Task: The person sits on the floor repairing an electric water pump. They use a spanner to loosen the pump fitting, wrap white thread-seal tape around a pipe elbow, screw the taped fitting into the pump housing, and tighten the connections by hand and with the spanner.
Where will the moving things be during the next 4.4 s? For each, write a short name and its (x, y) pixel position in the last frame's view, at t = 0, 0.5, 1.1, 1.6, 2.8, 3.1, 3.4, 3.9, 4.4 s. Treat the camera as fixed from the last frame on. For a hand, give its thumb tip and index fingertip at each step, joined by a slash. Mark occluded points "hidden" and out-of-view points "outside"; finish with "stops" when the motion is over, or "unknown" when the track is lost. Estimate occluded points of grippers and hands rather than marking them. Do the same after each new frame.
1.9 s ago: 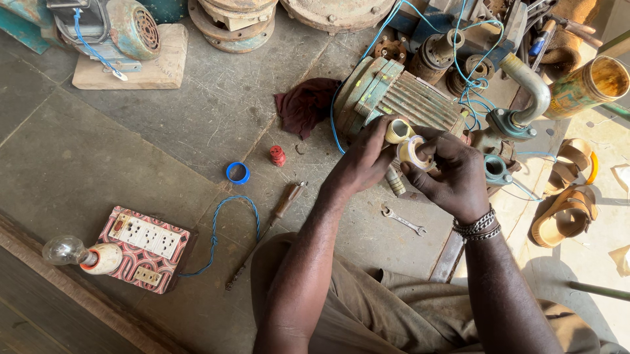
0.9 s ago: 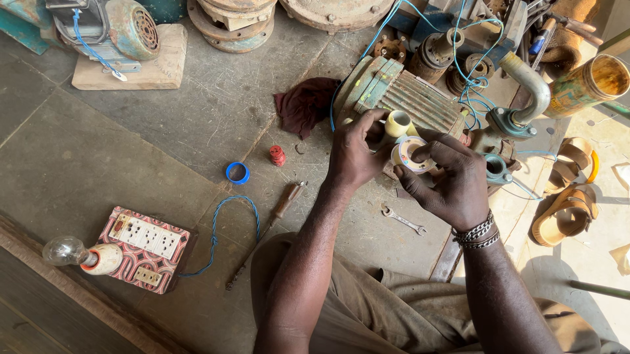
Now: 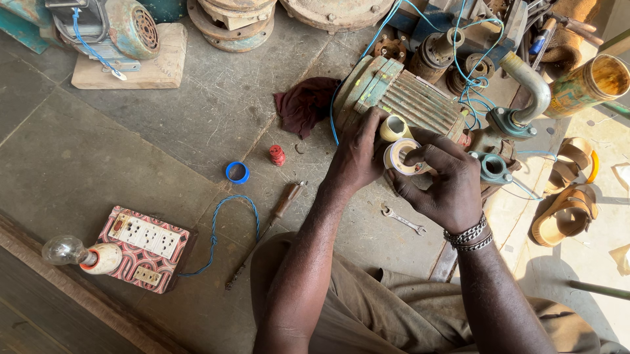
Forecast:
metal pipe elbow with threaded end: (393, 131) (404, 131) (392, 136) (393, 128) (393, 124) (408, 128) (408, 125) (396, 135) (392, 130)
white thread-seal tape roll: (405, 157) (419, 151) (410, 156) (411, 156) (401, 154) (411, 155) (419, 151) (407, 158) (412, 159)
left hand: (402, 152)/(388, 121) (405, 156)/(402, 110) (411, 135)/(395, 122) (405, 146)/(400, 110) (388, 139)/(385, 107) (398, 142)/(396, 113) (404, 144)/(399, 116) (406, 150)/(398, 109) (389, 146)/(394, 110)
right hand: (395, 175)/(409, 158) (403, 161)/(420, 151) (393, 170)/(413, 162) (399, 170)/(414, 160) (388, 169)/(406, 161) (400, 167)/(421, 160) (409, 164)/(429, 156) (394, 172)/(410, 156) (403, 182)/(415, 165)

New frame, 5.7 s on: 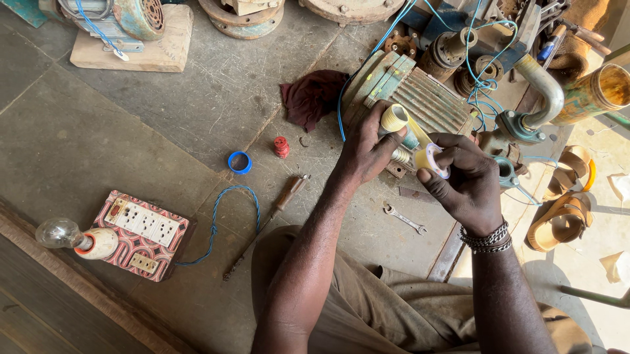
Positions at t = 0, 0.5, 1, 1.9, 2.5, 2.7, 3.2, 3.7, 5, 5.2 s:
metal pipe elbow with threaded end: (392, 121) (395, 114) (393, 138) (402, 134) (413, 138) (403, 142) (396, 142) (402, 136) (416, 143) (420, 139)
white thread-seal tape roll: (431, 162) (439, 158) (415, 169) (422, 165) (428, 168) (424, 170) (410, 174) (427, 172) (435, 167) (440, 164)
left hand: (407, 128)/(400, 113) (401, 127)/(395, 102) (415, 146)/(396, 123) (420, 147)/(401, 120) (417, 155)/(407, 129) (415, 150)/(394, 131) (423, 152)/(401, 115) (418, 145)/(406, 128) (411, 159)/(426, 125) (414, 155)/(422, 116)
right hand: (418, 175)/(428, 168) (434, 173)/(439, 167) (418, 193)/(418, 174) (408, 186)/(422, 163) (414, 186)/(430, 169) (410, 191)/(427, 171) (400, 194)/(415, 172) (411, 187)/(429, 170) (426, 184)/(431, 147) (422, 177)/(446, 156)

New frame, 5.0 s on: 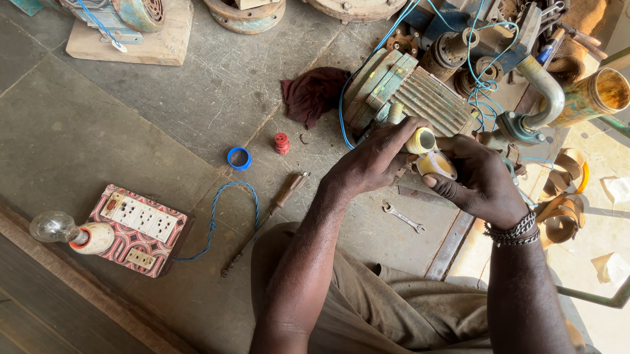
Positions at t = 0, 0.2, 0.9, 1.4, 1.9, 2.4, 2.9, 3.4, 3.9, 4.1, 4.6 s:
metal pipe elbow with threaded end: (417, 142) (422, 138) (296, 91) (347, 105) (398, 160) (403, 174) (398, 170) (393, 171) (386, 168) (386, 171) (384, 161)
white thread-seal tape roll: (437, 166) (442, 162) (352, 177) (334, 166) (316, 155) stops
left hand: (412, 157)/(428, 123) (415, 153)/(425, 115) (314, 88)/(299, 72) (363, 113)/(350, 92) (416, 172)/(410, 155) (414, 188)/(407, 174) (414, 180)/(409, 169) (415, 183)/(406, 168) (413, 166)/(419, 133) (407, 163)/(420, 113) (404, 144)/(394, 94)
right hand: (427, 182)/(432, 146) (423, 175)/(447, 155) (344, 193)/(351, 163) (358, 158)/(365, 142) (408, 163)/(414, 132) (413, 160)/(414, 154) (416, 146)/(409, 149) (410, 169)/(405, 146) (410, 188)/(424, 136) (408, 194)/(417, 146) (414, 225)/(410, 178)

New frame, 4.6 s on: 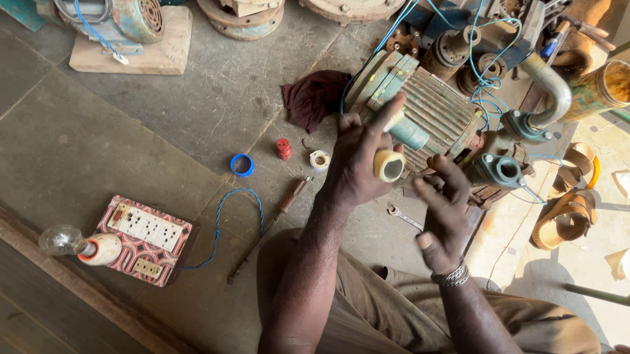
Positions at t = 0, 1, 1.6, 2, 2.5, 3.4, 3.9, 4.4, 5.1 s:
metal pipe elbow with threaded end: (387, 165) (274, 105) (273, 105) (270, 106) (264, 107) (331, 124) (340, 132) (344, 131) (350, 128)
red sealant bottle cap with brush: (283, 145) hidden hidden hidden (317, 137) (396, 112) (386, 95) (376, 118) (390, 120)
left hand: (407, 147)/(394, 98) (288, 112)/(271, 80) (292, 112)/(270, 78) (289, 107)/(259, 85) (282, 103)/(263, 89) (323, 121)/(328, 110) (335, 125)/(335, 125) (343, 124)/(337, 126) (349, 120)/(353, 115)
right hand: (419, 230)/(413, 181) (297, 164)/(297, 144) (301, 163)/(297, 146) (302, 158)/(298, 142) (328, 151)/(327, 131) (416, 142)/(429, 103) (395, 117)/(410, 92) (384, 140)/(395, 115) (395, 140)/(408, 119)

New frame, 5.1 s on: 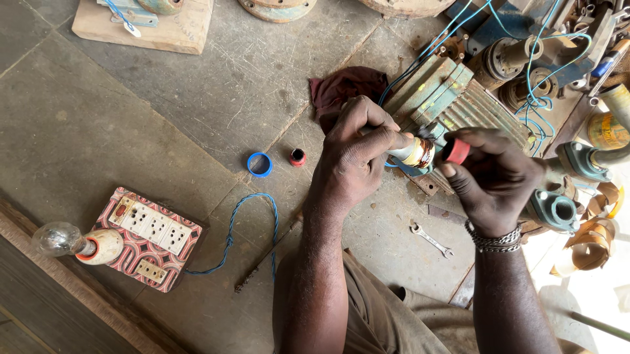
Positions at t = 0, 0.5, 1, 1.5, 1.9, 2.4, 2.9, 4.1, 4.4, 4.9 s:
metal pipe elbow with threaded end: (400, 149) (401, 150) (402, 152) (399, 151) (396, 150) (398, 149) (396, 149) (392, 153) (371, 146) (285, 119)
red sealant bottle cap with brush: (456, 151) (461, 155) (453, 158) (462, 165) (455, 174) (444, 179) (448, 182) (440, 181) (447, 151) hidden
left hand: (398, 140)/(408, 137) (400, 141)/(407, 138) (398, 144)/(411, 139) (397, 146)/(411, 139) (386, 147)/(401, 142) (391, 145)/(404, 141) (393, 152)/(410, 136) (390, 159)/(407, 143) (385, 147)/(392, 138) (302, 114)/(287, 101)
right hand: (445, 166)/(462, 143) (450, 170)/(469, 147) (445, 171)/(459, 150) (452, 178)/(467, 162) (450, 183)/(463, 165) (438, 190)/(449, 169) (441, 192)/(452, 170) (437, 190)/(445, 173) (438, 159)/(449, 147) (315, 158)/(310, 145)

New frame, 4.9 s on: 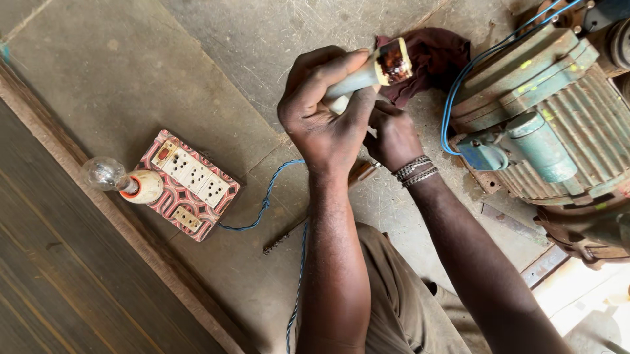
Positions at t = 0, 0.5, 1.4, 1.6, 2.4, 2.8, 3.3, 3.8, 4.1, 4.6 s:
metal pipe elbow with threaded end: (352, 83) (371, 86) (399, 82) (503, 126) outside outside outside outside outside outside
left hand: (373, 78)/(360, 60) (384, 86)/(379, 64) (415, 89)/(410, 64) (517, 144)/(511, 105) (585, 248)/(619, 185) (617, 258)/outside (623, 266)/outside (628, 264)/outside stops
right hand: (365, 130)/(363, 114) (351, 121)/(352, 103) (435, 140)/(436, 124) (483, 174)/(506, 149) outside outside outside outside outside outside

